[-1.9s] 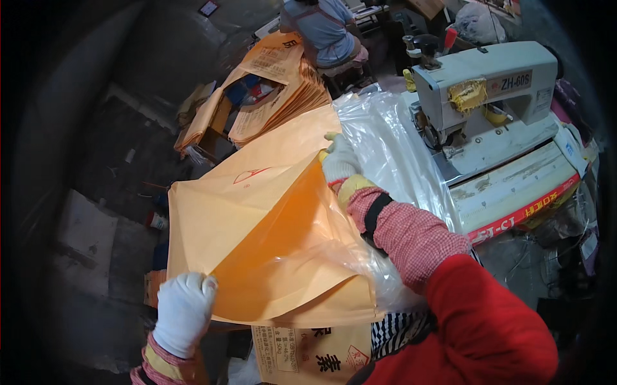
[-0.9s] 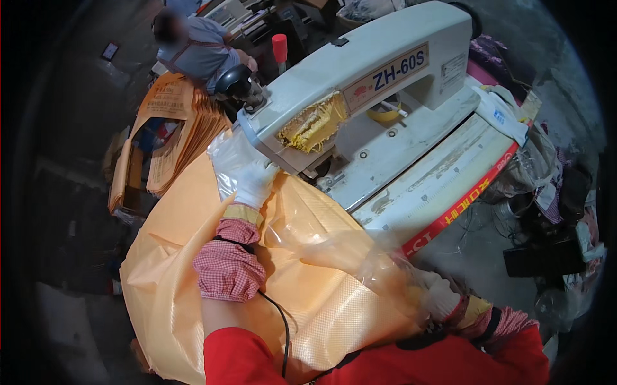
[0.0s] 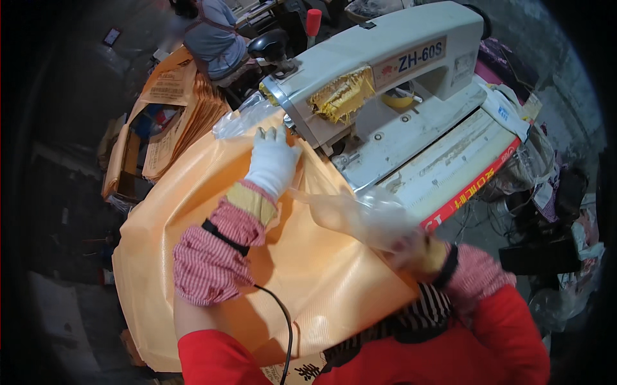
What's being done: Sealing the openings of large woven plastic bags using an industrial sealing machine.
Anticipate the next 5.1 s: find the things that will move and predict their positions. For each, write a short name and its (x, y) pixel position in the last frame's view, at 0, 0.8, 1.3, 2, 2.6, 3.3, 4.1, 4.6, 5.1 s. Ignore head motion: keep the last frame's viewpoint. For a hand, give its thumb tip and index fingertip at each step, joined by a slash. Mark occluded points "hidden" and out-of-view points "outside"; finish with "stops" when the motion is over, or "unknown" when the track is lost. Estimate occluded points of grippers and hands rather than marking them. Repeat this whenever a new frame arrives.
orange woven bag with plastic liner: (280, 260) (258, 219) (278, 240) (300, 270) (282, 251) (314, 257) (257, 206) (189, 176) (196, 249)
left hand: (288, 159)/(286, 154) (404, 286)/(412, 259) (392, 300)/(362, 290) outside outside (431, 375)/(409, 365) (381, 301)/(381, 292) (277, 187)/(279, 187) (211, 353)/(188, 338)
right hand: (376, 236)/(367, 226) (331, 181)/(329, 176) (323, 178)/(324, 178) (315, 211)/(318, 197) (320, 222)/(318, 210) (337, 215)/(339, 199) (322, 200)/(321, 195) (309, 217)/(301, 174) (382, 89)/(358, 80)

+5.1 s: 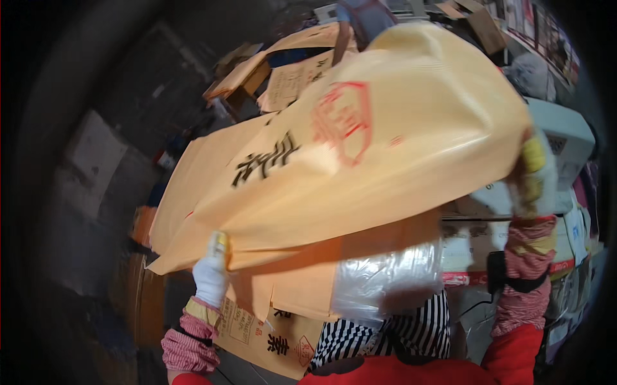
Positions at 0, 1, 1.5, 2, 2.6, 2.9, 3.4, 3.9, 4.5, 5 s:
orange woven bag with plastic liner: (333, 159) (261, 193) (267, 236) (270, 242) (261, 305) (258, 333) (273, 328) (264, 333) (257, 326) (257, 326)
orange woven bag with plastic liner: (294, 284) (294, 284) (294, 284) (294, 284) (294, 284) (294, 284) (294, 284) (294, 284) (294, 284) (271, 189)
left hand: (233, 262)/(228, 236) (189, 237)/(187, 239) (245, 329)/(253, 320) (263, 340)/(270, 336) (286, 375)/(285, 373) outside (309, 376)/(306, 375) (308, 380)/(301, 377) (252, 279)/(251, 273) (336, 142)/(341, 141)
right hand: (522, 137)/(510, 124) (420, 262)/(411, 249) (386, 239)/(380, 220) (402, 213)/(390, 199) (384, 285)/(372, 276) (360, 288)/(359, 291) (362, 291)/(362, 287) (345, 313)/(341, 301) (372, 268)/(368, 251) (377, 247)/(368, 237)

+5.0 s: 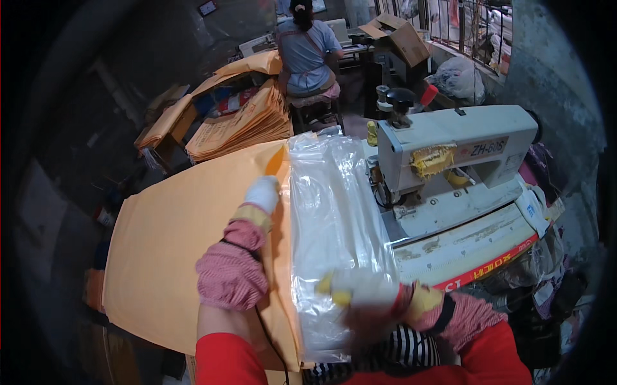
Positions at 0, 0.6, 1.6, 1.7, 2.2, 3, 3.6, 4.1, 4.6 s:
orange woven bag with plastic liner: (212, 245) (212, 254) (216, 247) (208, 254) (217, 257) (208, 256) (169, 276) (290, 284) (281, 288)
left hand: (269, 190)/(274, 188) (257, 175)/(266, 171) (238, 158)/(239, 163) (229, 155)/(229, 162) (210, 146)/(209, 155) (154, 179)/(150, 172) (53, 115)/(56, 132) (362, 186)/(366, 184) (358, 197)/(359, 193)
right hand: (334, 294)/(322, 286) (298, 168)/(311, 164) (296, 178)/(298, 178) (294, 174)/(295, 164) (299, 334)/(302, 331) (258, 225)/(260, 219) (242, 214)/(244, 214) (423, 328)/(415, 320) (422, 328)/(418, 322)

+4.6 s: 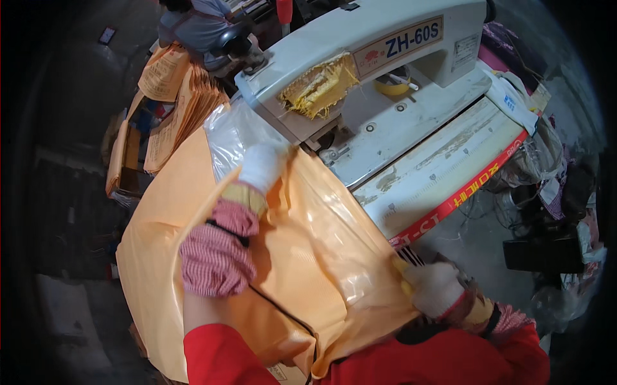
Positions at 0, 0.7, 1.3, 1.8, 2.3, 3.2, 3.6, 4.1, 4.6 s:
orange woven bag with plastic liner: (270, 265) (254, 258) (254, 253) (260, 260) (293, 294) (282, 259) (261, 216) (268, 266) (248, 238)
left hand: (283, 156)/(284, 150) (295, 201)/(292, 190) (310, 362)/(305, 337) (325, 373)/(329, 363) outside (396, 375)/(382, 367) (280, 310)/(266, 297) outside (380, 344)/(376, 334)
right hand: (403, 281)/(398, 274) (323, 180)/(312, 171) (314, 172)/(312, 165) (297, 184)/(302, 177) (314, 209)/(312, 203) (305, 205)/(307, 188) (313, 200)/(315, 186) (276, 181)/(279, 170) (296, 197)/(299, 189)

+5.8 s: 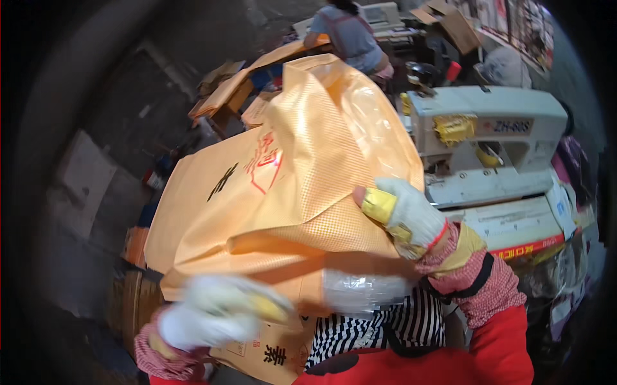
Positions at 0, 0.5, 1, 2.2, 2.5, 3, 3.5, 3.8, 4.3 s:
orange woven bag with plastic liner: (294, 183) (206, 249) (223, 249) (226, 349) (254, 334) (259, 340) stops
orange woven bag with plastic liner: (289, 284) (289, 284) (289, 284) (289, 284) (289, 284) (289, 284) (289, 284) (289, 284) (251, 175)
left hand: (250, 301)/(267, 294) (156, 311)/(135, 296) (80, 283)/(81, 273) outside outside outside (248, 346)/(234, 342) (285, 212)/(289, 206) (307, 143)/(310, 141)
right hand: (347, 206)/(355, 217) (384, 135)/(374, 69) (425, 76)/(412, 74) (275, 303)/(273, 304) (302, 294)/(301, 293) (311, 313)/(307, 304) (314, 254)/(307, 241) (358, 242)/(355, 224) (361, 166)/(365, 153)

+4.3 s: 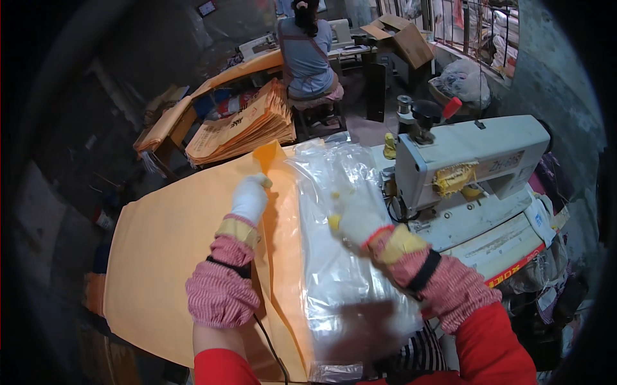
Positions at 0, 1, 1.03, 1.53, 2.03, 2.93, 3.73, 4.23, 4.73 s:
orange woven bag with plastic liner: (207, 260) (210, 266) (212, 267) (217, 276) (202, 283) (214, 265) (278, 307) (263, 275) (257, 266)
left hand: (263, 191)/(266, 188) (233, 161)/(229, 162) (226, 158)/(222, 159) (147, 300)/(149, 296) (105, 304)/(105, 304) (245, 109)/(246, 109) (376, 216)/(374, 213) (374, 216)/(376, 208) (431, 384)/(411, 360)
right hand: (334, 219)/(336, 202) (260, 215)/(268, 215) (252, 228)/(259, 224) (275, 215)/(282, 205) (268, 223)/(270, 219) (309, 342)/(307, 326) (435, 344)/(432, 331) (402, 238)/(403, 235) (402, 253)/(390, 221)

